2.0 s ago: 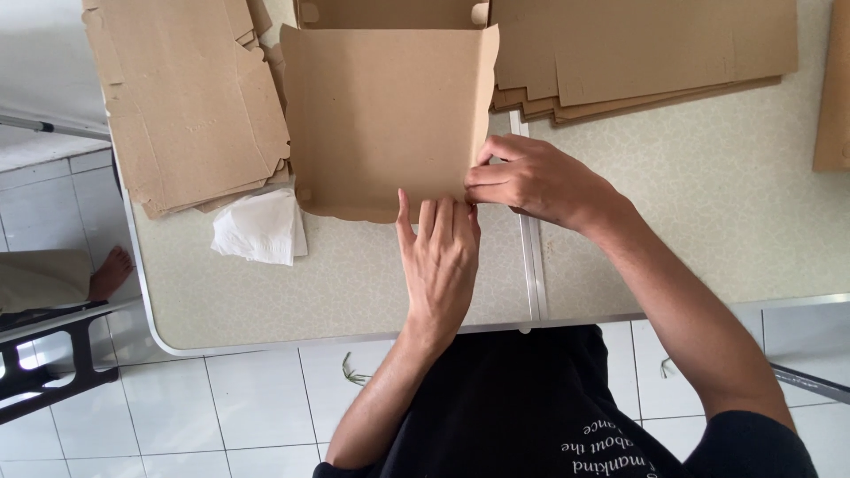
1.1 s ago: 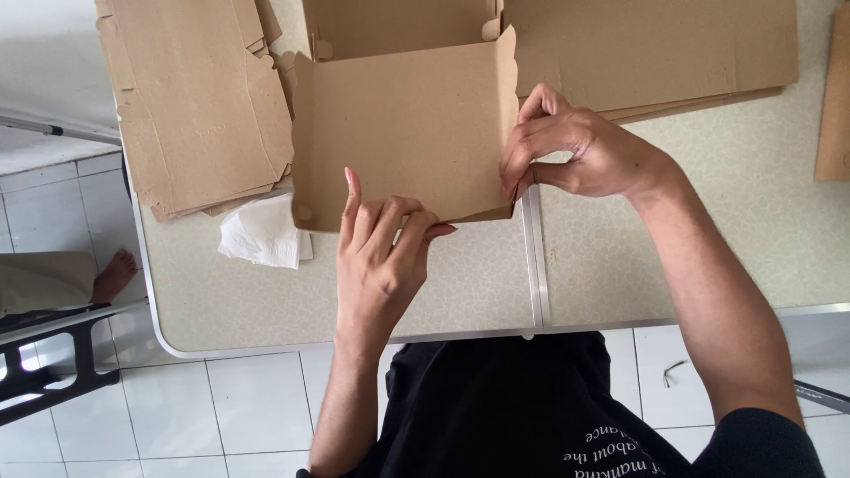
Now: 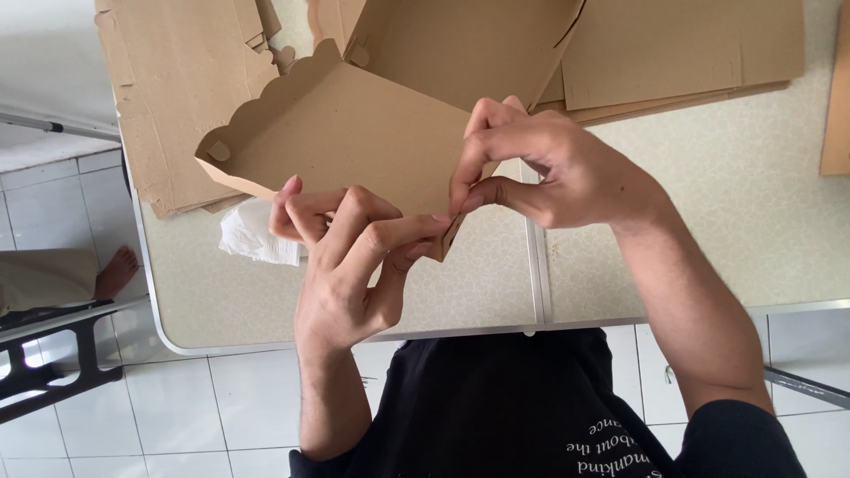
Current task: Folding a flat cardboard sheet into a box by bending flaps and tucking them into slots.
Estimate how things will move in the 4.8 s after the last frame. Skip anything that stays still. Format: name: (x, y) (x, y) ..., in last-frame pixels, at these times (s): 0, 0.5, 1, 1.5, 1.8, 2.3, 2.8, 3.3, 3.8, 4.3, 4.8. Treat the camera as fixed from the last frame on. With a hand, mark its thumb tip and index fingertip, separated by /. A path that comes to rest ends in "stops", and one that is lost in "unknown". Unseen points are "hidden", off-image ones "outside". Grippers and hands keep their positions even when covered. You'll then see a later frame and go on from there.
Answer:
brown cardboard box with scalloped lid: (405, 106) (411, 94) (399, 97) (433, 136) (454, 146) (478, 161) (486, 160) (443, 152) (442, 161) (442, 166) (430, 178)
left hand: (415, 226)/(440, 222) (456, 218)/(442, 234) (422, 222)/(461, 202) (303, 224)/(233, 138) (295, 100)/(303, 71) (345, 90)/(360, 69) (411, 233)/(386, 213) (347, 202)/(353, 213) (361, 201)/(354, 190) (374, 213)/(347, 177) (369, 211)/(353, 180)
right hand: (462, 200)/(462, 208) (454, 214)/(458, 228) (452, 228)/(455, 227) (567, 198)/(576, 198) (589, 68)/outside (563, 105)/(585, 31) (606, 109)/(643, 60) (517, 213)/(542, 169) (512, 202)/(551, 193) (528, 201)/(544, 143) (513, 209)/(523, 156)

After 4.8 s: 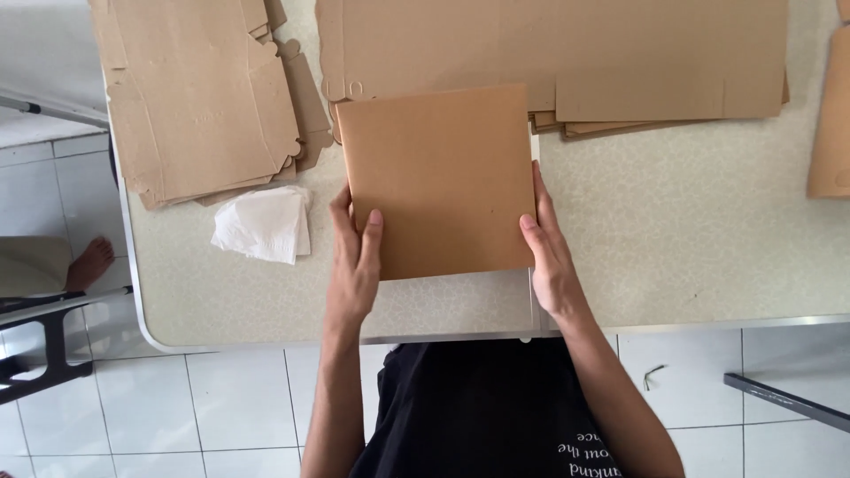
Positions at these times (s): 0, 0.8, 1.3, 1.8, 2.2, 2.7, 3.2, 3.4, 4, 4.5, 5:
brown cardboard box with scalloped lid: (438, 182) (457, 191) (455, 201) (484, 231) (428, 131) (458, 114) (458, 179) (451, 184) (451, 200) (473, 187) (463, 101)
left hand: (377, 212)/(359, 179) (373, 105)/(379, 109) (370, 106)/(367, 141) (442, 185)/(391, 167) (305, 62)/(307, 34) (327, 144)/(338, 138) (240, 153)/(246, 79) (348, 153)/(320, 98) (353, 128)/(357, 120) (373, 123)/(372, 136) (326, 83)/(335, 95)
right hand: (520, 216)/(531, 165) (501, 98)/(506, 80) (493, 100)/(494, 99) (498, 112)/(495, 116) (525, 174)/(566, 66) (549, 120)/(617, 71) (555, 116)/(571, 17) (536, 134)/(544, 45) (552, 108)/(537, 60) (542, 75)/(539, 29) (565, 28)/outside

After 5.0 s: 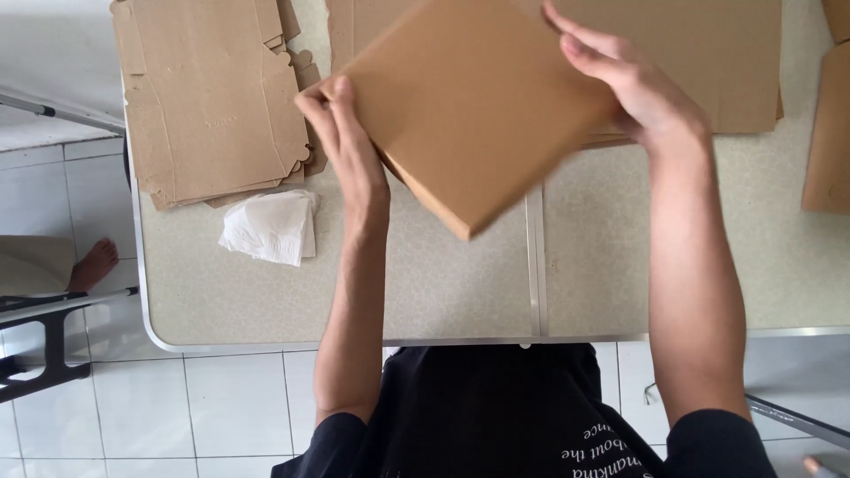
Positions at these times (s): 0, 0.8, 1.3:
brown cardboard box with scalloped lid: (467, 106) (480, 93) (476, 67)
left hand: (338, 86)/(345, 98) (410, 71)/(390, 30) outside
right hand: (565, 38)/(545, 6) (539, 65)/(571, 18) unknown

